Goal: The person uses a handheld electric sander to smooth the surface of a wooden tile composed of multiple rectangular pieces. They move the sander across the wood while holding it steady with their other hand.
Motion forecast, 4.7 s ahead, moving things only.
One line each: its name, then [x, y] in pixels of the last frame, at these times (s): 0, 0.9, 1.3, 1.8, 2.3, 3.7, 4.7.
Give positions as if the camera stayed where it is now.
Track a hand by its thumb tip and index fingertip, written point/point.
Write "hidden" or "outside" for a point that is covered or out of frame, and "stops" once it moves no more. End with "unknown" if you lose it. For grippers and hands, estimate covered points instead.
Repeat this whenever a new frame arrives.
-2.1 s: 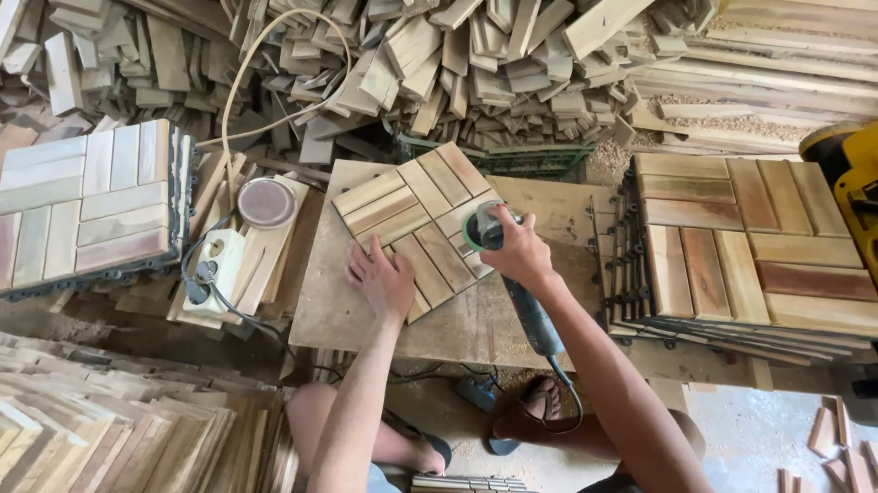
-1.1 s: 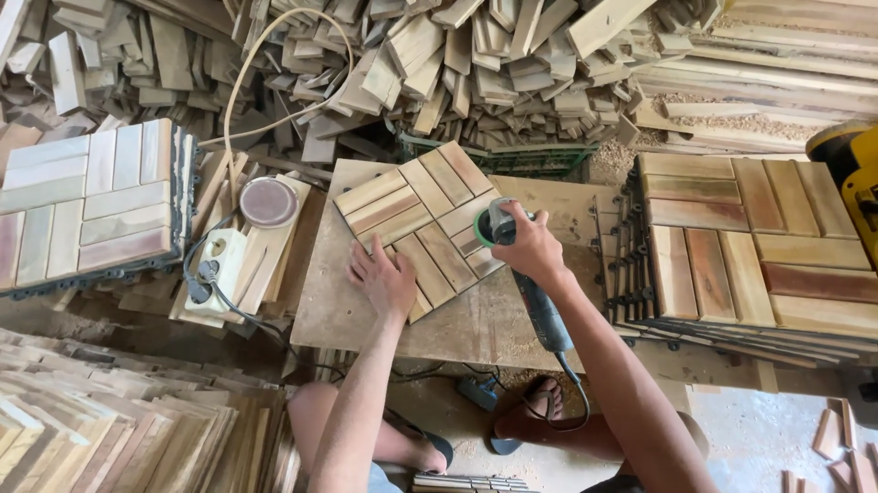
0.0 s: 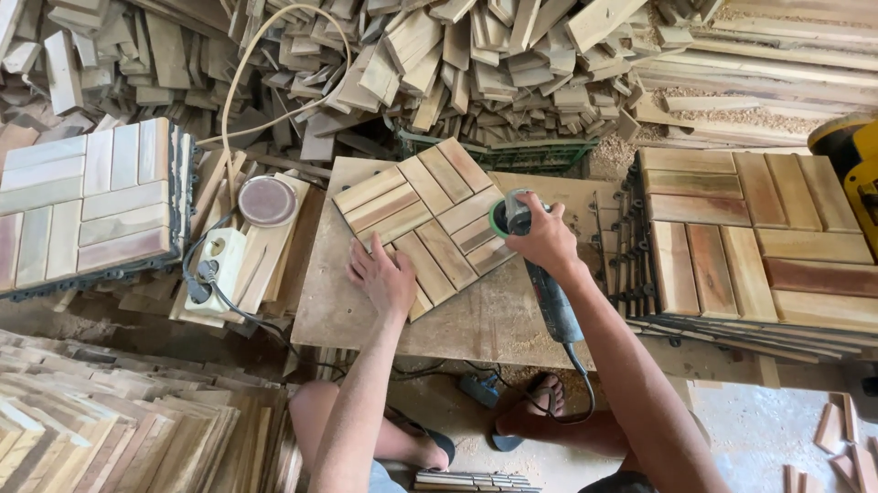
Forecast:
handheld electric sander with green pad: [543, 273] [516, 293] [545, 276] [510, 290] [533, 273] [527, 248] [508, 253]
right hand: [514, 242]/[519, 200] [480, 266]/[482, 220] [515, 246]/[522, 201] [472, 266]/[473, 218] [498, 245]/[507, 202] [497, 221]/[506, 179] [474, 226]/[479, 183]

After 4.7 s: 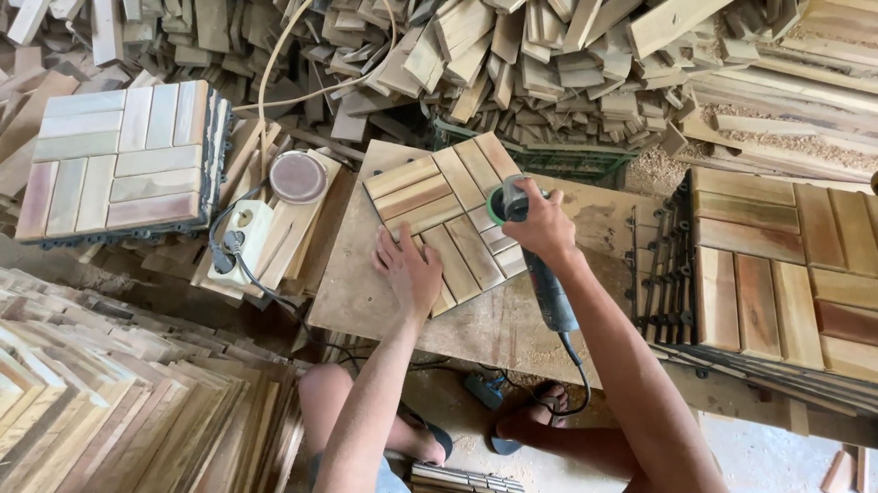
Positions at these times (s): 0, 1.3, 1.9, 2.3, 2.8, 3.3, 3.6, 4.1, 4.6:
handheld electric sander with green pad: [538, 260] [519, 262] [556, 248] [530, 256] [538, 255] [558, 246] [557, 245] [541, 257] [555, 256]
right hand: [506, 229]/[516, 185] [483, 234]/[491, 192] [527, 218]/[540, 177] [499, 227]/[508, 185] [506, 226]/[515, 185] [531, 213]/[545, 176] [530, 212]/[546, 173] [510, 226]/[519, 185] [527, 223]/[535, 183]

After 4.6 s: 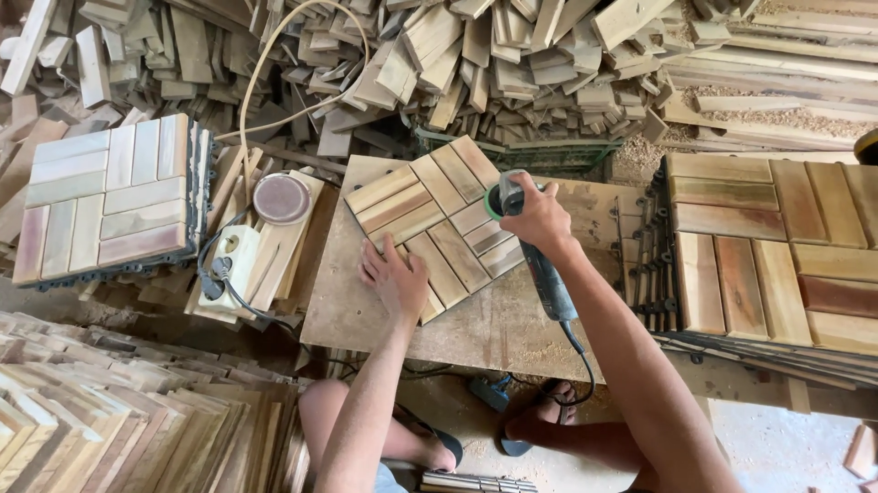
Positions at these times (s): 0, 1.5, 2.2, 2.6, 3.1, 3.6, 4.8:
handheld electric sander with green pad: [538, 252] [536, 255] [541, 258] [557, 262] [557, 267] [544, 289] [573, 334]
square wooden slat tile: [444, 223] [445, 226] [445, 224] [445, 225] [445, 227] [445, 229] [447, 266]
left hand: [410, 257]/[388, 236] [410, 258]/[387, 237] [413, 258]/[388, 237] [413, 260]/[387, 236] [414, 258]/[388, 237] [414, 262]/[391, 240] [399, 294]/[387, 264]
right hand: [507, 222]/[512, 182] [501, 229]/[508, 187] [506, 230]/[513, 188] [523, 232]/[532, 189] [523, 239]/[532, 194] [503, 262]/[509, 214] [537, 304]/[545, 254]

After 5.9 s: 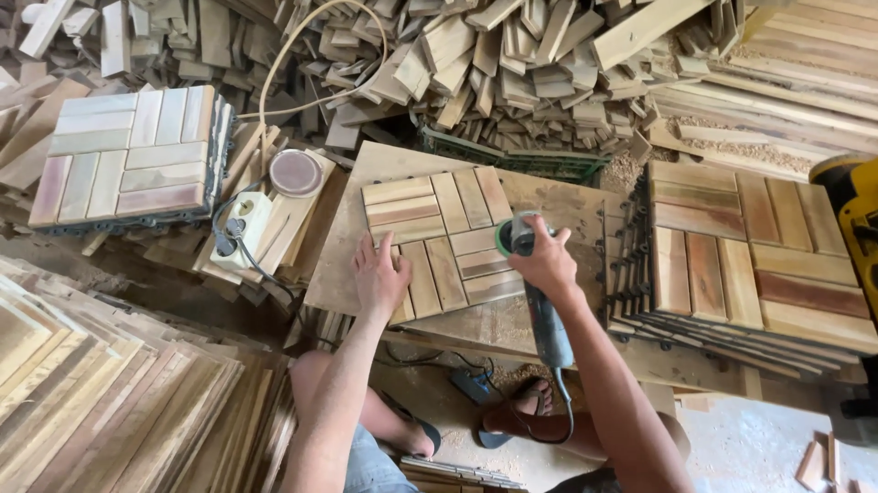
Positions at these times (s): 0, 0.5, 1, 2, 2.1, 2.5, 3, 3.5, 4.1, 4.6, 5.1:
handheld electric sander with green pad: [539, 293] [505, 293] [539, 280] [522, 281] [530, 279] [537, 277] [491, 287] [540, 277] [494, 294] [539, 286] [542, 291]
right hand: [515, 261]/[526, 222] [472, 264]/[479, 225] [520, 245]/[535, 212] [490, 251]/[501, 214] [500, 249]/[511, 214] [511, 244]/[525, 210] [457, 258]/[462, 222] [512, 244]/[526, 211] [461, 266]/[467, 228] [508, 256]/[521, 219] [513, 259]/[526, 222]

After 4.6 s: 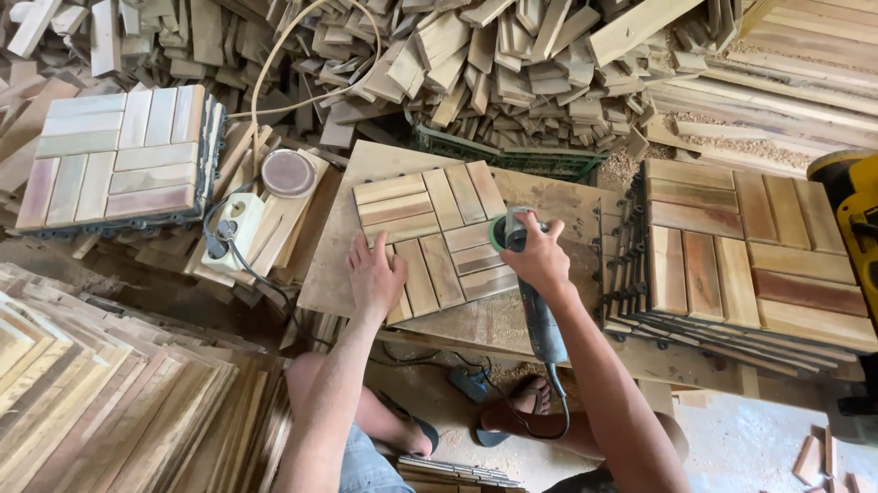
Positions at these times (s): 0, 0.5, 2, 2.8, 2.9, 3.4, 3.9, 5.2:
handheld electric sander with green pad: [535, 288] [538, 292] [514, 299] [532, 296] [532, 295] [546, 296] [557, 301] [524, 299]
right hand: [504, 258]/[517, 219] [509, 260]/[522, 222] [481, 268]/[490, 228] [501, 265]/[513, 225] [501, 264]/[512, 225] [517, 264]/[531, 226] [528, 267]/[543, 229] [494, 271]/[501, 230]

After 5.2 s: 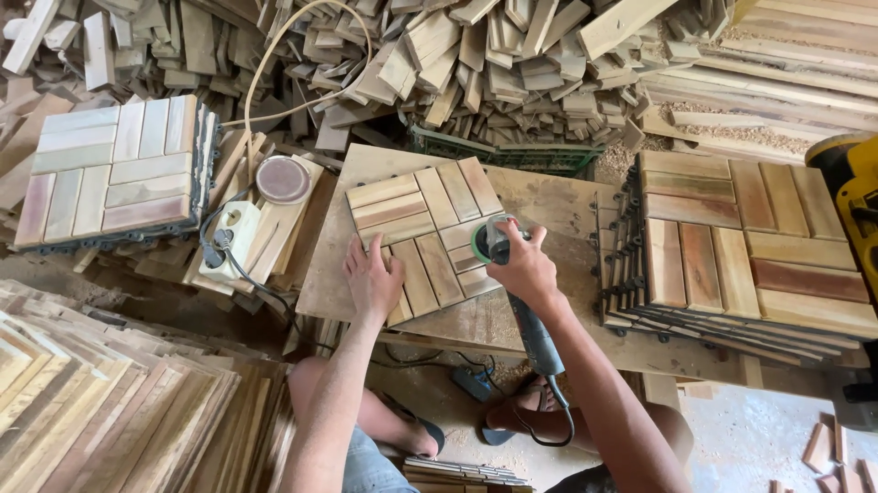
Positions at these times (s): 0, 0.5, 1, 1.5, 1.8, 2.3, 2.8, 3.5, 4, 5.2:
handheld electric sander with green pad: [523, 299] [549, 297] [522, 298] [551, 294] [536, 294] [541, 291] [546, 292] [562, 296] [582, 302] [509, 334]
square wooden slat tile: [435, 234] [436, 234] [434, 234] [436, 234] [434, 235] [435, 235] [435, 235] [435, 234] [413, 222] [448, 272]
left hand: [393, 262]/[381, 236] [392, 262]/[380, 235] [393, 263]/[381, 236] [393, 263]/[381, 235] [392, 263]/[380, 235] [394, 262]/[382, 237] [394, 263]/[381, 237] [391, 262]/[379, 236] [387, 259]/[367, 234] [399, 297]/[397, 270]
right hand: [491, 271]/[497, 229] [520, 265]/[530, 226] [488, 269]/[495, 228] [521, 264]/[532, 224] [506, 263]/[514, 224] [513, 259]/[522, 221] [518, 262]/[528, 222] [534, 265]/[548, 226] [557, 269]/[572, 228] [477, 309]/[471, 264]

